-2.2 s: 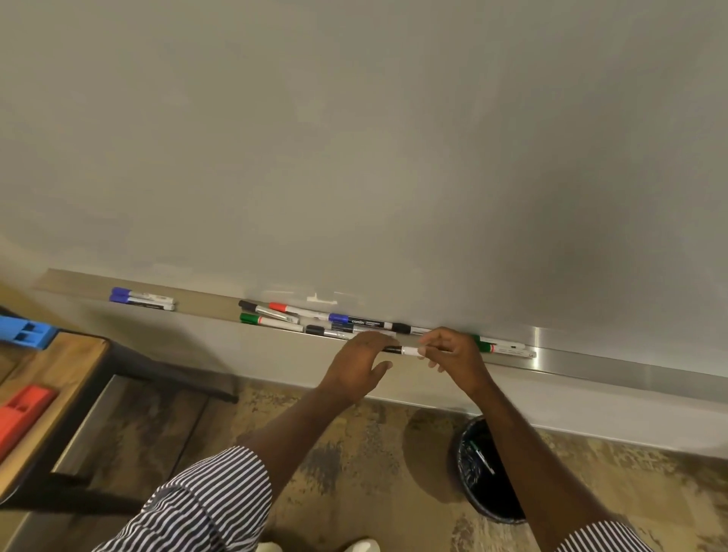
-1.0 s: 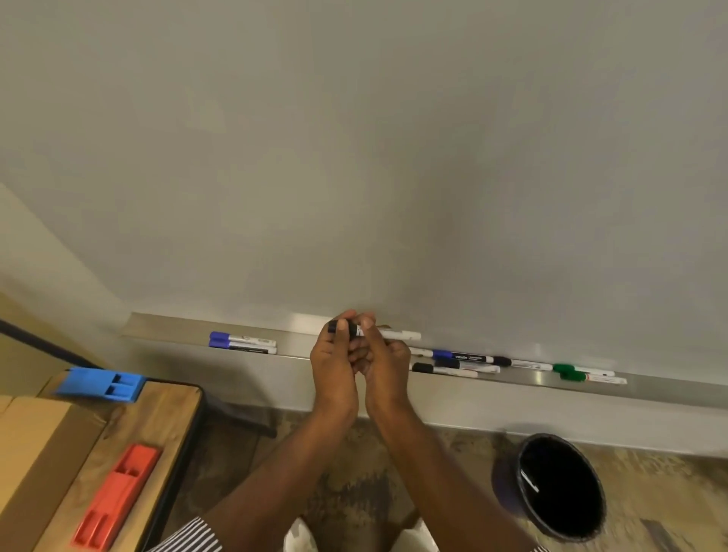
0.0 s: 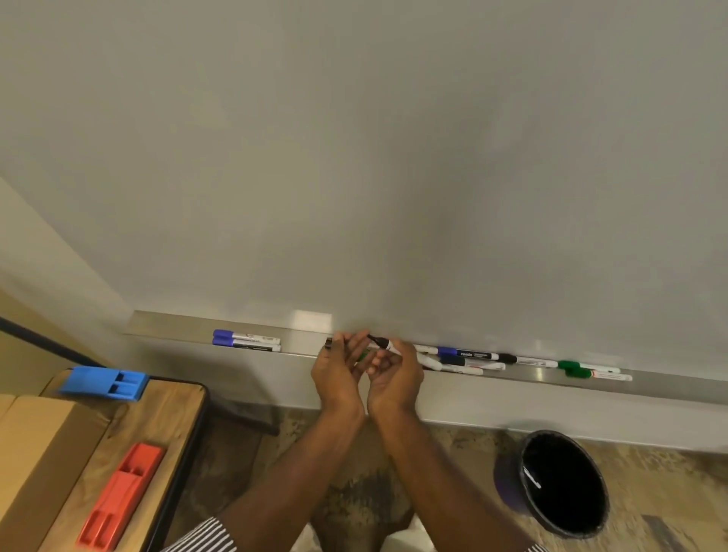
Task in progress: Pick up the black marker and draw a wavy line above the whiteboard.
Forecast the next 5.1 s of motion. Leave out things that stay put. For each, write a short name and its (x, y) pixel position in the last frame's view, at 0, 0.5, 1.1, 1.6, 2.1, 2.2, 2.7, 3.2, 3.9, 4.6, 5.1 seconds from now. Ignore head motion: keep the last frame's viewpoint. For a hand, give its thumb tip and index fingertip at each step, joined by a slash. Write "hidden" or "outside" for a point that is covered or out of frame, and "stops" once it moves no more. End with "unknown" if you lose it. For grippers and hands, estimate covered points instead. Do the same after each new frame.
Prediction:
black marker with white barrel: (405, 354) (478, 183) hidden hidden hidden hidden hidden outside hidden hidden outside
black marker cap: (329, 344) (316, 153) outside hidden hidden hidden hidden hidden hidden hidden hidden
left hand: (338, 337)/(354, 338) (329, 143)/(352, 168) outside unknown
right hand: (388, 340)/(385, 342) (456, 170)/(456, 172) unknown

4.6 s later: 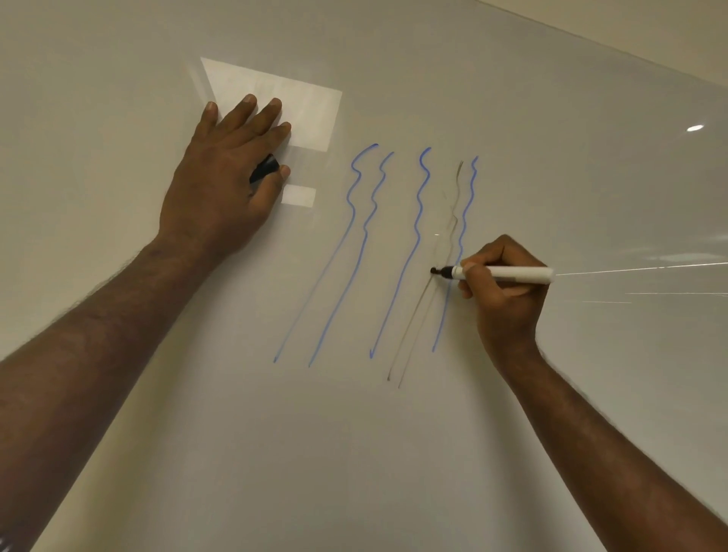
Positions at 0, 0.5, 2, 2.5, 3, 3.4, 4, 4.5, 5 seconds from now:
black marker with white barrel: (494, 274) (434, 401) (329, 389) (361, 383) (435, 409) (516, 477) outside outside outside
black marker cap: (264, 168) (260, 186) (237, 407) (317, 416) (491, 435) (595, 504) outside outside hidden
left hand: (279, 163)/(280, 119) (279, 179)/(277, 138) (196, 363)/(296, 299) (286, 382)/(393, 377) (511, 427)/(520, 429) (613, 518)/(608, 493) outside outside outside
right hand: (470, 261)/(471, 274) (415, 403)/(415, 415) (337, 462)/(336, 433) (406, 445)/(390, 418) (557, 453)/(540, 438) (645, 517)/(632, 502) outside outside outside

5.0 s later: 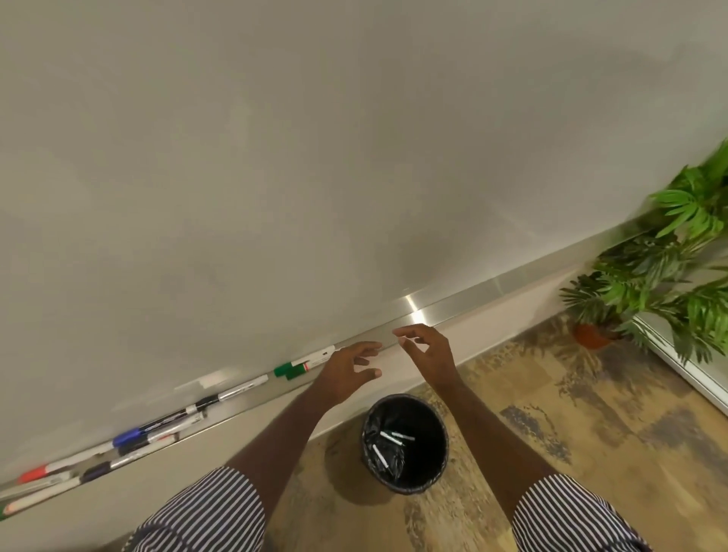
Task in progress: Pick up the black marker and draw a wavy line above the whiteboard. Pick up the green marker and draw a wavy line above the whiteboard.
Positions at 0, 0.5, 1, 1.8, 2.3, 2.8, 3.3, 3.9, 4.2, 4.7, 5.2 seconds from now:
green marker with red-and-white barrel: (309, 365) (309, 365) (314, 372) (184, 387) outside outside outside hidden hidden hidden hidden
green marker cap: (295, 371) hidden hidden (167, 403) outside outside outside outside hidden hidden hidden
left hand: (379, 374)/(381, 348) (321, 392)/(316, 360) (307, 395)/(306, 367) (191, 395)/(193, 380) outside outside outside outside unknown
right hand: (402, 338)/(395, 331) (333, 365)/(321, 354) (329, 376)/(319, 367) (221, 377)/(225, 364) outside outside outside outside unknown

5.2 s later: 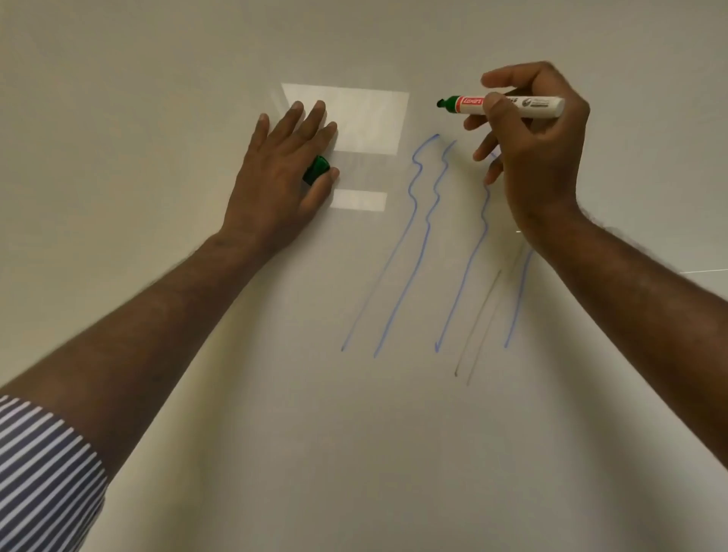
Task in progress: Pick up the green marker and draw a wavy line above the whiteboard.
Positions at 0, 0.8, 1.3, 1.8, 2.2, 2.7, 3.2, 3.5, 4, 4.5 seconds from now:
green marker with red-and-white barrel: (502, 106) (434, 212) (360, 368) (447, 130) (465, 92) (451, 196) (420, 290) (355, 433) (351, 449) (314, 486)
green marker cap: (316, 170) (312, 171) (311, 172) (310, 174) (309, 175) (307, 177) (305, 182) (296, 205) (263, 352) (194, 448)
left hand: (330, 166)/(328, 122) (325, 165)/(324, 120) (323, 168)/(323, 123) (321, 169)/(323, 125) (320, 170)/(322, 127) (318, 173)/(321, 129) (316, 179)/(318, 134) (310, 201)/(311, 153) (278, 343)/(287, 302) (192, 435)/(214, 369)
right hand: (494, 94)/(487, 89) (417, 209)/(425, 217) (350, 361)/(356, 368) (437, 128)/(430, 120) (455, 84)/(446, 77) (441, 191)/(427, 186) (413, 285)/(397, 282) (353, 427)/(332, 418) (347, 452)/(324, 432) (332, 498)/(308, 476)

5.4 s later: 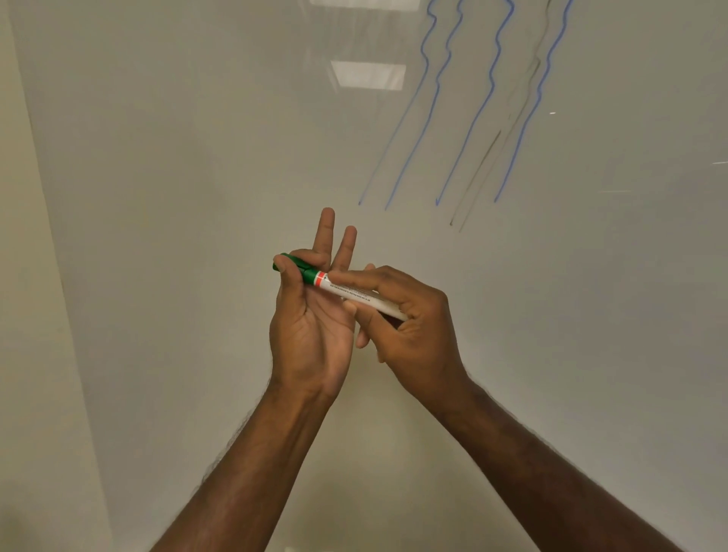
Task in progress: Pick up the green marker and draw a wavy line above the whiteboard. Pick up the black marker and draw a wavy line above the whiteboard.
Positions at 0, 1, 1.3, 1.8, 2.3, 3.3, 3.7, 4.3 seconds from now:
green marker with red-and-white barrel: (344, 289) (541, 323) (652, 358) outside outside hidden hidden hidden
green marker cap: (297, 269) (500, 303) (613, 333) outside outside hidden hidden hidden
left hand: (289, 249)/(333, 244) (509, 290)/(536, 294) (626, 321)/(647, 327) outside outside outside outside outside
right hand: (352, 299)/(342, 270) (538, 334)/(535, 305) (657, 371)/(645, 341) outside outside outside outside outside

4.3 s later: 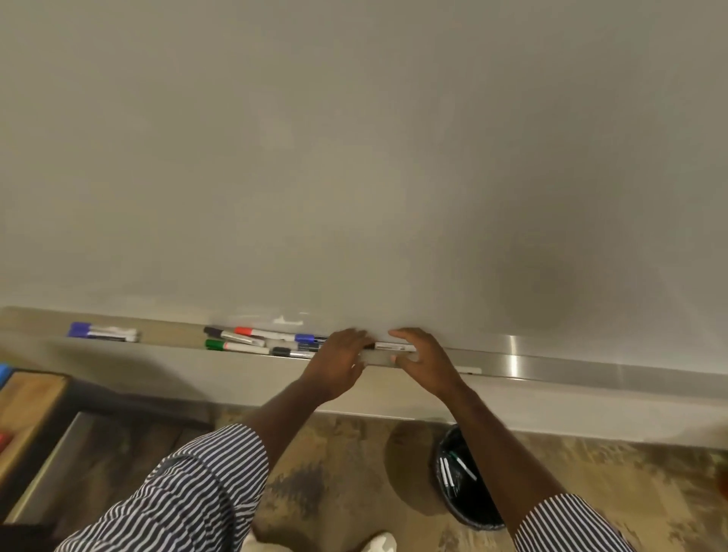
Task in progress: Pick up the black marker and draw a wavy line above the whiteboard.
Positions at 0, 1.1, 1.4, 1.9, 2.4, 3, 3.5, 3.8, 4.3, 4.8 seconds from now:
black marker with silver-and-white barrel: (299, 354) (299, 354) (299, 354) (305, 334) (311, 307) (147, 226) (38, 201) (36, 208) (79, 169) outside
black marker cap: (280, 352) (280, 352) (280, 352) (275, 331) (273, 316) (99, 234) outside outside outside outside
left hand: (362, 364)/(370, 340) (274, 356)/(279, 344) (282, 347)/(283, 341) (278, 333)/(282, 327) (281, 323)/(278, 305) (93, 225)/(132, 224) outside/(15, 180) outside/(8, 184) outside outside
right hand: (392, 359)/(388, 334) (300, 365)/(299, 347) (307, 363)/(302, 344) (322, 339)/(314, 327) (338, 304)/(330, 287) (93, 221)/(118, 220) (36, 189)/(21, 200) (41, 196)/(14, 206) (66, 149)/(58, 160) outside

